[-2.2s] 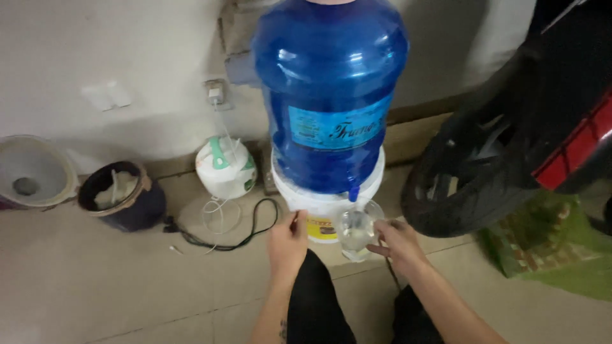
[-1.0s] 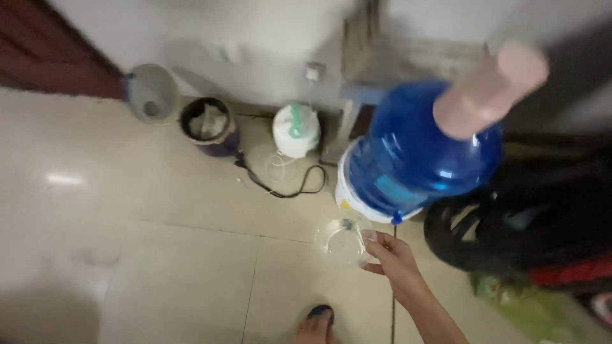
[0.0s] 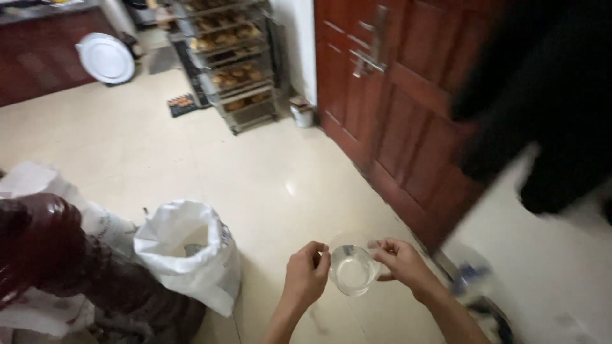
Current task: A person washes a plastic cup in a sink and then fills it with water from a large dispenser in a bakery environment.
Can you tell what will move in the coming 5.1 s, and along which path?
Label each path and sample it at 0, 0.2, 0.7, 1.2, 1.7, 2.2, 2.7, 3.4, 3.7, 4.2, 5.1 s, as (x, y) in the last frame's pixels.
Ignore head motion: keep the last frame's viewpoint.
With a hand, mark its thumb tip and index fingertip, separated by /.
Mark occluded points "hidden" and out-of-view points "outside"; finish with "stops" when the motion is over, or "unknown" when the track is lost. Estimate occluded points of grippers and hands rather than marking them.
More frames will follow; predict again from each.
clear plastic cup: (353, 269) (314, 202) (213, 106) (153, 59) (86, 43) (44, 32) outside outside outside outside outside
left hand: (326, 252)/(330, 257) (292, 189)/(294, 194) (194, 103)/(198, 109) (139, 61)/(142, 64) (70, 43)/(74, 47) (30, 32)/(33, 35) outside outside outside outside outside
right hand: (371, 253)/(386, 259) (328, 188)/(325, 190) (220, 94)/(224, 97) (156, 49)/(162, 49) (90, 37)/(94, 34) (48, 25)/(49, 27) outside outside outside outside outside

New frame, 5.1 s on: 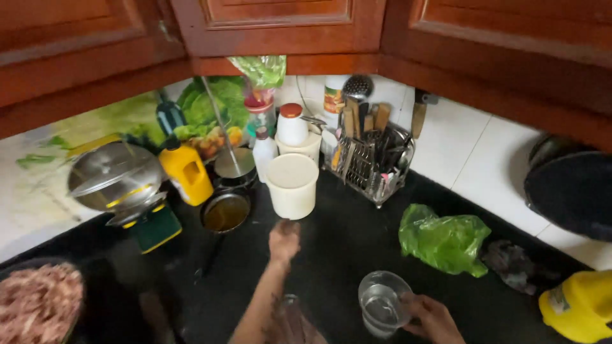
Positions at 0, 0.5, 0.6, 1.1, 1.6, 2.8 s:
clear plastic cup: (384, 303) (397, 291) (402, 297) (394, 297) (385, 301) (386, 304)
cream plastic tub: (293, 193) (295, 192) (297, 192) (318, 220) (333, 228) (333, 228)
round cream plastic lid: (292, 171) (293, 171) (296, 172) (317, 201) (331, 208) (339, 206)
left hand: (297, 223)/(291, 220) (279, 186)/(267, 183) (283, 188)/(273, 184) (315, 222)/(294, 216) (342, 242)/(325, 218) (339, 213)/(334, 211)
right hand: (407, 290)/(401, 301) (413, 282)/(407, 285) (396, 272)/(392, 274) (414, 287)/(410, 290) (403, 288)/(397, 291) (402, 283)/(397, 296)

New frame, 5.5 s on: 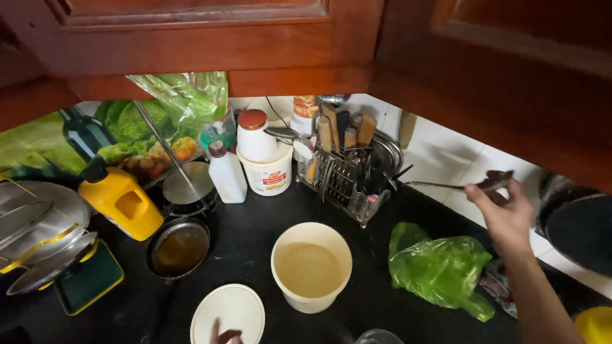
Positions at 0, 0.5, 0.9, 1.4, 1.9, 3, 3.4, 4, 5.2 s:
cream plastic tub: (311, 268) (311, 268) (311, 268) (310, 263) (390, 228) outside outside outside outside
large metal spoon: (469, 184) (363, 285) (243, 292) (207, 339) (229, 327) outside outside outside outside
left hand: (241, 328)/(242, 315) (288, 313)/(309, 293) outside/(208, 327) outside outside outside outside outside outside
right hand: (469, 187)/(483, 181) (396, 294)/(373, 252) (347, 246)/(358, 249) (336, 250)/(339, 249) (432, 218)/(452, 235) outside outside outside outside

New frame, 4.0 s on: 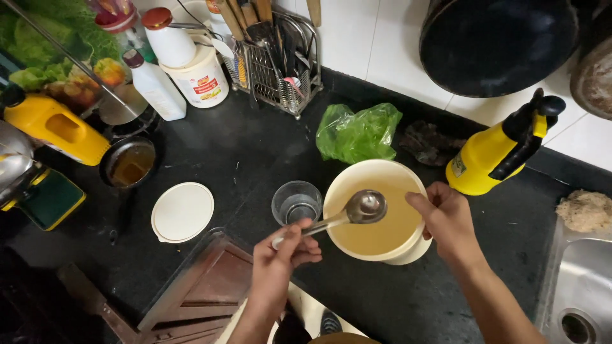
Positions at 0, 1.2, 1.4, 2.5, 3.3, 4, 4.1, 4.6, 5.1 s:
cream plastic tub: (377, 212) (366, 199) (365, 199) (356, 203) (354, 204) (380, 213) (382, 214) stops
large metal spoon: (337, 219) (315, 185) (314, 185) (300, 189) (296, 191) (267, 206) (267, 209) (267, 211) (274, 211)
left hand: (297, 228)/(311, 222) (260, 194)/(278, 185) (258, 193)/(275, 184) (244, 200)/(262, 191) (240, 202)/(258, 192) (220, 217)/(238, 210) (223, 219)/(241, 211) (241, 222)/(253, 213) (268, 249)/(272, 228)
right hand: (409, 194)/(426, 210) (400, 179)/(406, 191) (399, 180)/(405, 192) (388, 181)/(397, 194) (386, 184)/(394, 195) (410, 190)/(418, 203) (412, 192)/(417, 203) (409, 197)/(416, 207) (410, 198)/(420, 209)

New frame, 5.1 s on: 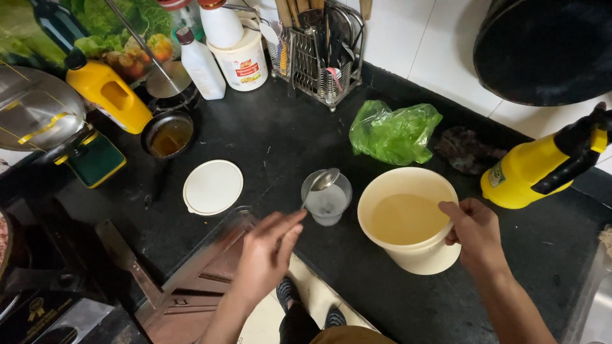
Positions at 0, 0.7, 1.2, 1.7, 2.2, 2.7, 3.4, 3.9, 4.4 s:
cream plastic tub: (409, 219) (408, 219) (408, 219) (409, 221) (408, 223) (407, 222) (401, 230) (400, 226) (407, 225)
large metal spoon: (309, 195) (311, 198) (311, 195) (302, 207) (303, 204) (355, 205) (368, 233) (367, 226) (387, 221)
left hand: (299, 230)/(304, 211) (303, 250)/(310, 228) (301, 250)/(309, 230) (274, 228)/(283, 220) (260, 222)/(274, 215) (328, 231)/(338, 232) (350, 235)/(361, 236) (335, 228)/(347, 225) (378, 237)/(385, 225)
right hand: (443, 202)/(452, 215) (440, 202)/(450, 215) (442, 203)/(451, 216) (441, 206)/(448, 219) (442, 207)/(454, 220) (440, 211)/(453, 224) (432, 217)/(446, 228) (432, 217)/(442, 227) (445, 222)/(449, 227)

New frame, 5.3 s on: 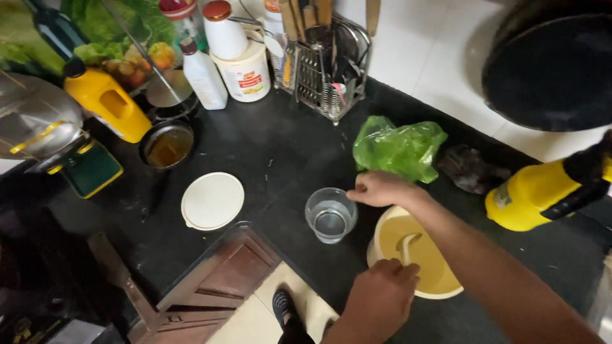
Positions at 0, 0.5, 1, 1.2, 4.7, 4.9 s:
clear plastic cup: (331, 215) (320, 208) (372, 150) (441, 151) hidden hidden
large metal spoon: (405, 249) (397, 250) (398, 240) (399, 234) hidden hidden
left hand: (413, 280)/(410, 281) (408, 284)/(406, 273) (397, 270)/(401, 260) (398, 261)/(402, 252) unknown
right hand: (347, 194)/(363, 196) (332, 193)/(337, 200) (402, 146)/(391, 146) (476, 148)/(458, 147) unknown

